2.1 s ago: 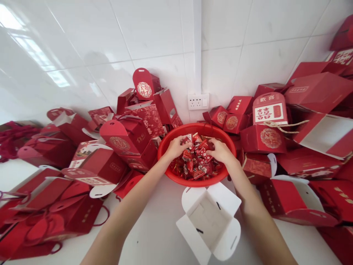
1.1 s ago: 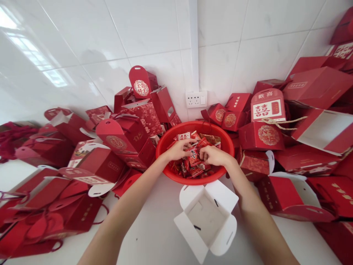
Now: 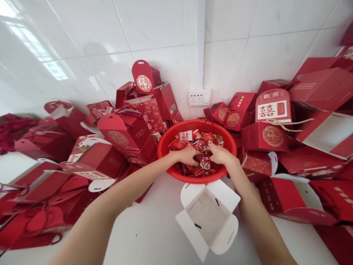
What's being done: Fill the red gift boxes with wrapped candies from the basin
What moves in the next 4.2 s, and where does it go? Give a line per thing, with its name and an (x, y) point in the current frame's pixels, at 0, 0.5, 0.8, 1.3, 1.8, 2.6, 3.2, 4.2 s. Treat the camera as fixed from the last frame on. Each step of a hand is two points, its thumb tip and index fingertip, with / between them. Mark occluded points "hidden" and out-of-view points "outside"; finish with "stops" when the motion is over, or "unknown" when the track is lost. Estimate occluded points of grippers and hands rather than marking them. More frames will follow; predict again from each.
red candy packet with white dots: hidden hidden hidden (206, 145) (200, 148) (203, 157) (204, 154) (214, 136)
left hand: (199, 167)/(202, 161) (203, 165)/(203, 164) (200, 144)/(203, 143) (202, 148)/(204, 142) (190, 176)/(199, 173) (201, 154)/(192, 154) (200, 144)/(199, 144) (202, 142)/(205, 140)
right hand: (203, 157)/(203, 153) (203, 159)/(204, 156) (207, 146)/(204, 141) (207, 141)/(212, 142) (208, 152)/(206, 148) (208, 160)/(205, 154) (207, 160)/(205, 156) (213, 133)/(215, 133)

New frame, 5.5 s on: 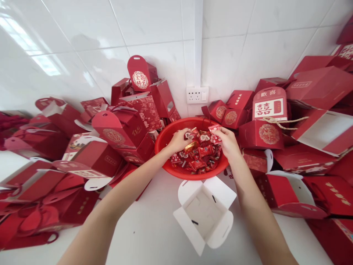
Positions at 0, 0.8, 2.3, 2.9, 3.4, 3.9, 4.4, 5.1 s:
red candy packet with white dots: (215, 133) (214, 133) (222, 130) (220, 129) (217, 131) (218, 130) (219, 129) (224, 128)
red candy packet with black character: hidden hidden hidden hidden hidden hidden (204, 149) (203, 134)
left hand: (191, 140)/(192, 134) (188, 154)/(192, 137) (192, 154)/(194, 151) (200, 138)/(199, 138) (192, 133)/(194, 125) (196, 158)/(203, 151) (204, 153)/(202, 150) (205, 137)/(206, 133)
right hand: (211, 130)/(212, 132) (209, 130)/(212, 131) (216, 125)/(219, 127) (216, 125)/(217, 128) (213, 128)/(215, 129) (213, 129)/(215, 129) (211, 131)/(214, 129) (208, 133)/(212, 129)

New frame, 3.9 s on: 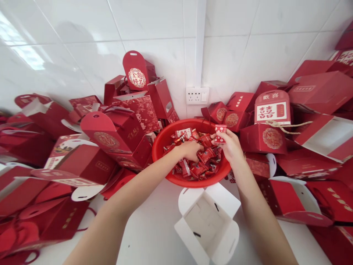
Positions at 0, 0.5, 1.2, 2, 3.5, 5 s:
red candy packet with white dots: (220, 133) (222, 133) (230, 134) (223, 131) (228, 172) (206, 231)
red candy packet with black character: hidden (204, 152) (206, 139) (200, 136) (213, 195) hidden
left hand: (196, 162)/(203, 154) (204, 157)/(202, 154) (209, 142)/(209, 137) (200, 137)/(202, 129) (195, 162)/(202, 151) (187, 173)/(196, 158)
right hand: (215, 132)/(216, 132) (213, 134)/(215, 132) (212, 138)/(215, 133) (216, 128)/(215, 129) (215, 189)/(210, 175) (244, 191)/(229, 161)

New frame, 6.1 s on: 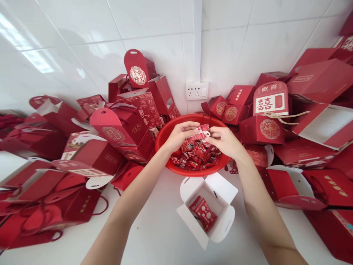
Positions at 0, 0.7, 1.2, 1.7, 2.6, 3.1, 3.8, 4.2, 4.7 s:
pinkish-red candy packet with round white label: (201, 133) (217, 133) (222, 135) (229, 132) (235, 131) stops
left hand: (201, 132)/(199, 125) (192, 139)/(193, 137) (200, 155)/(205, 155) (200, 135)/(201, 136) (197, 127)/(196, 132) (196, 140)/(198, 139) (203, 158)/(206, 149) (204, 147)/(206, 135) (182, 140)/(185, 136)
right hand: (202, 139)/(202, 137) (215, 137)/(212, 133) (220, 142)/(218, 133) (229, 135)/(227, 128) (233, 137)/(233, 129) (232, 135)/(230, 131) (234, 134)/(233, 130) stops

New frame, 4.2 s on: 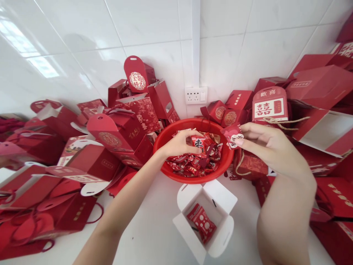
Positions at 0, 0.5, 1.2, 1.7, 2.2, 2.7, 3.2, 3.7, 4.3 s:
left hand: (203, 153)/(205, 141) (181, 144)/(184, 141) (186, 143)/(194, 144) (182, 146)/(186, 143) (196, 141)/(192, 142) (188, 136)/(188, 134) (181, 143)/(183, 138) (188, 139)/(190, 135) (187, 135)/(192, 133)

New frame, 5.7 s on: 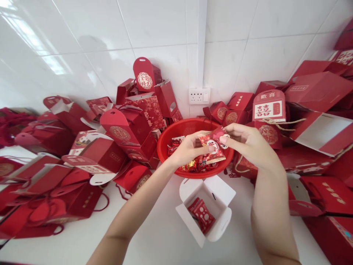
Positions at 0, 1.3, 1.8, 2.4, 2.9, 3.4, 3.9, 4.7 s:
orange-red patterned snack packet: (212, 149) (201, 155) hidden hidden hidden hidden hidden hidden
left hand: (217, 148)/(218, 137) (203, 159)/(201, 138) (199, 164)/(203, 169) (189, 157)/(197, 156) (194, 159)/(199, 157) (210, 149)/(205, 152) (215, 160)/(211, 150) (179, 188)/(183, 184)
right hand: (218, 139)/(219, 138) (214, 162)/(223, 160) (233, 155)/(235, 155) (239, 153)/(239, 150) (235, 156)/(233, 151) (227, 156)/(225, 151) (213, 152)/(212, 155) (229, 189)/(223, 184)

